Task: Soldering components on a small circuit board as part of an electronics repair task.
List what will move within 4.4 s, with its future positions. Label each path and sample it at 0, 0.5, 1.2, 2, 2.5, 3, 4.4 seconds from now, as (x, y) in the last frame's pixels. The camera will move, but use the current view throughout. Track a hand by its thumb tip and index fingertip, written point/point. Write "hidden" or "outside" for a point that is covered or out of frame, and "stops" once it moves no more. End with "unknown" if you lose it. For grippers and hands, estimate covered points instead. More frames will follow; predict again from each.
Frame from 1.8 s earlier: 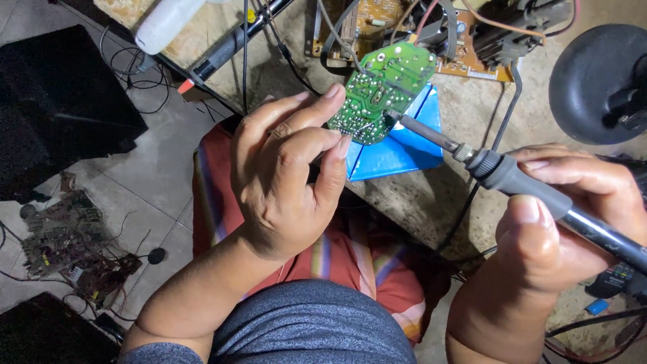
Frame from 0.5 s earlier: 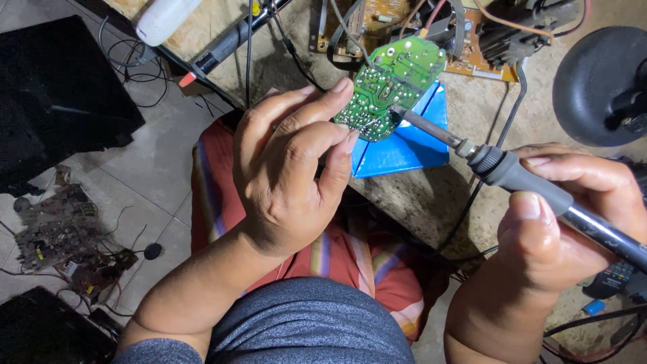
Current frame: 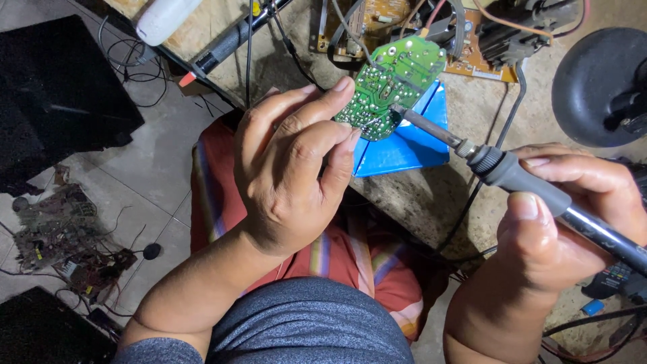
soldering iron with grey grip: (530, 185) (545, 194) (530, 193) (529, 193) (528, 194) (607, 194) (626, 148)
small green circuit board: (392, 87) (392, 87) (390, 87) (391, 87) (392, 87) (393, 88) (408, 101)
thin solder wire: (360, 128) (358, 131) (361, 131) (364, 130) (366, 130) (353, 134) (375, 151)
left hand: (348, 135)/(347, 131) (349, 135)/(341, 130) (352, 134)/(348, 131) (353, 134)/(352, 130) (353, 134)/(353, 133) (345, 138)/(339, 135) (377, 154)/(356, 155)
right hand: (529, 193)/(546, 169) (544, 205)/(558, 180) (526, 198)/(544, 176) (525, 198)/(544, 176) (522, 197)/(544, 176) (617, 225)/(611, 180) (621, 178)/(645, 142)

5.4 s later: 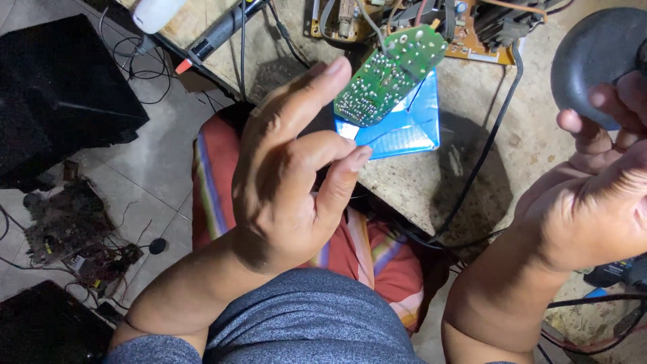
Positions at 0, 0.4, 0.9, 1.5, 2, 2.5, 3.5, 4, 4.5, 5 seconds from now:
soldering iron with grey grip: hidden hidden (535, 198) (505, 190) (505, 188) (505, 187) (556, 191) (528, 185) (542, 178) (530, 175)
small green circuit board: (389, 76) (391, 73) (376, 62) stops
thin solder wire: (359, 145) (343, 147) (321, 132) (323, 131) (324, 133) (324, 133) (325, 125) (338, 115) (345, 99) (351, 94)
left hand: (356, 156)/(347, 147) (336, 152)/(329, 153) (312, 140)/(311, 143) (316, 139)/(312, 144) (315, 139)/(312, 145) (316, 140)/(314, 146) (321, 135)/(317, 135) (332, 124)/(325, 125) (340, 109)/(333, 112) (347, 101)/(341, 107)
right hand: outside/(641, 103) outside/(633, 106) (536, 207)/(552, 187) (494, 192)/(516, 170) (496, 193)/(518, 168) (497, 193)/(520, 166) (557, 208)/(572, 186) (523, 191)/(546, 169) (533, 184)/(558, 162) (521, 180)/(548, 158)

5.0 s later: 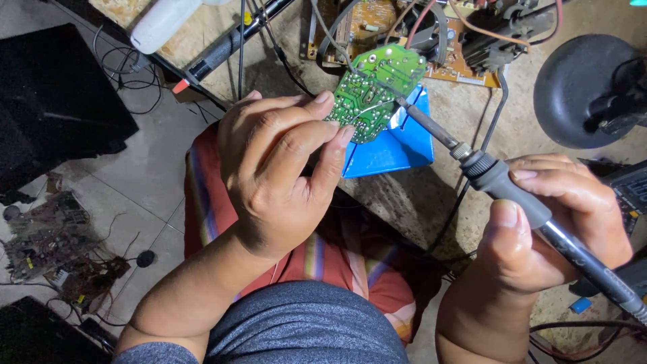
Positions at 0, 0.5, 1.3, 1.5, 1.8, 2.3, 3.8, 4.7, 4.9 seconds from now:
soldering iron with grey grip: (516, 196) (517, 193) (517, 191) (519, 191) (528, 194) (525, 188) (524, 185) (515, 193) (516, 191)
thin solder wire: (347, 121) (348, 121) (353, 121) (349, 120) (352, 122) (359, 121) (365, 118) (357, 130) (358, 132)
left hand: (344, 129)/(338, 133) (345, 127)/(341, 132) (348, 124)/(341, 131) (346, 128)/(335, 134) (350, 128)/(342, 135) (359, 122)/(348, 136) (361, 115)/(354, 134) (360, 132)/(346, 149) (360, 131)/(346, 150)
right hand: (507, 202)/(532, 180) (512, 199)/(532, 176) (511, 197)/(531, 174) (515, 200)/(533, 176) (526, 200)/(541, 177) (523, 195)/(539, 171) (523, 191)/(537, 169) (506, 199)/(523, 180) (506, 197)/(526, 178)

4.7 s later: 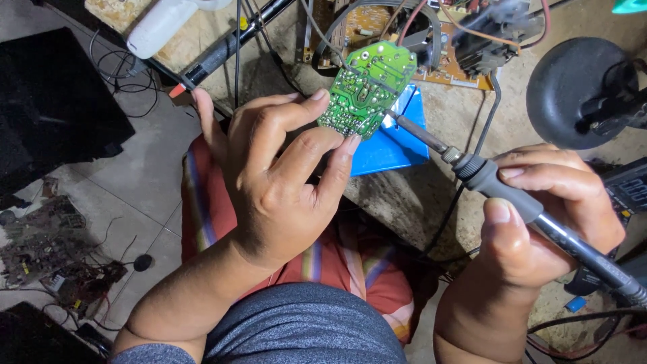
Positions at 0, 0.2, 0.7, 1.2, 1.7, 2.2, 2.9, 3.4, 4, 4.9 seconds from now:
soldering iron with grey grip: (508, 193) (508, 192) (514, 185) (514, 184) (521, 187) (514, 185) (519, 187) (507, 186) (507, 185) (512, 188)
right hand: (499, 199)/(516, 180) (499, 197)/(518, 178) (510, 191)/(524, 170) (509, 191)/(524, 168) (517, 195)/(531, 173) (509, 194)/(523, 171) (514, 195)/(529, 172) (501, 192)/(515, 171) (499, 191)/(513, 170) (507, 196)/(522, 172)

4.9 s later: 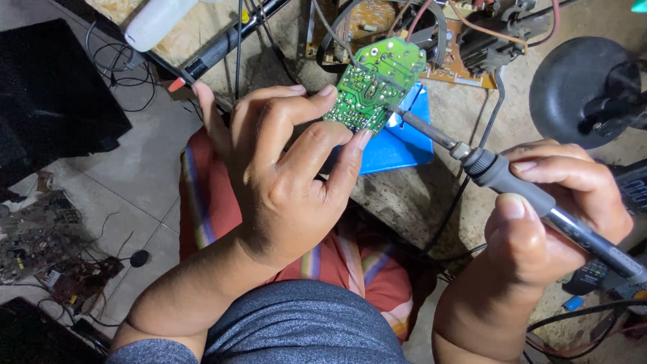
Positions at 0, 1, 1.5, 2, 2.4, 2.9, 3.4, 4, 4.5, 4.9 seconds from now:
soldering iron with grey grip: (518, 188) outside outside outside outside (637, 168) (530, 200) (507, 192) stops
small green circuit board: (376, 87) (385, 111) (350, 80) (350, 80) (350, 80) (378, 90) (369, 81) (375, 86) stops
thin solder wire: (363, 128) hidden hidden hidden hidden (349, 162) (337, 123) (339, 113) stops
left hand: (365, 125)/(345, 150) (371, 151)/(354, 168) unknown
right hand: (513, 196)/(528, 172) outside outside outside outside outside/(621, 193) (531, 217)/(545, 191) (498, 206)/(523, 184) (497, 206)/(524, 181) (498, 205)/(526, 180)

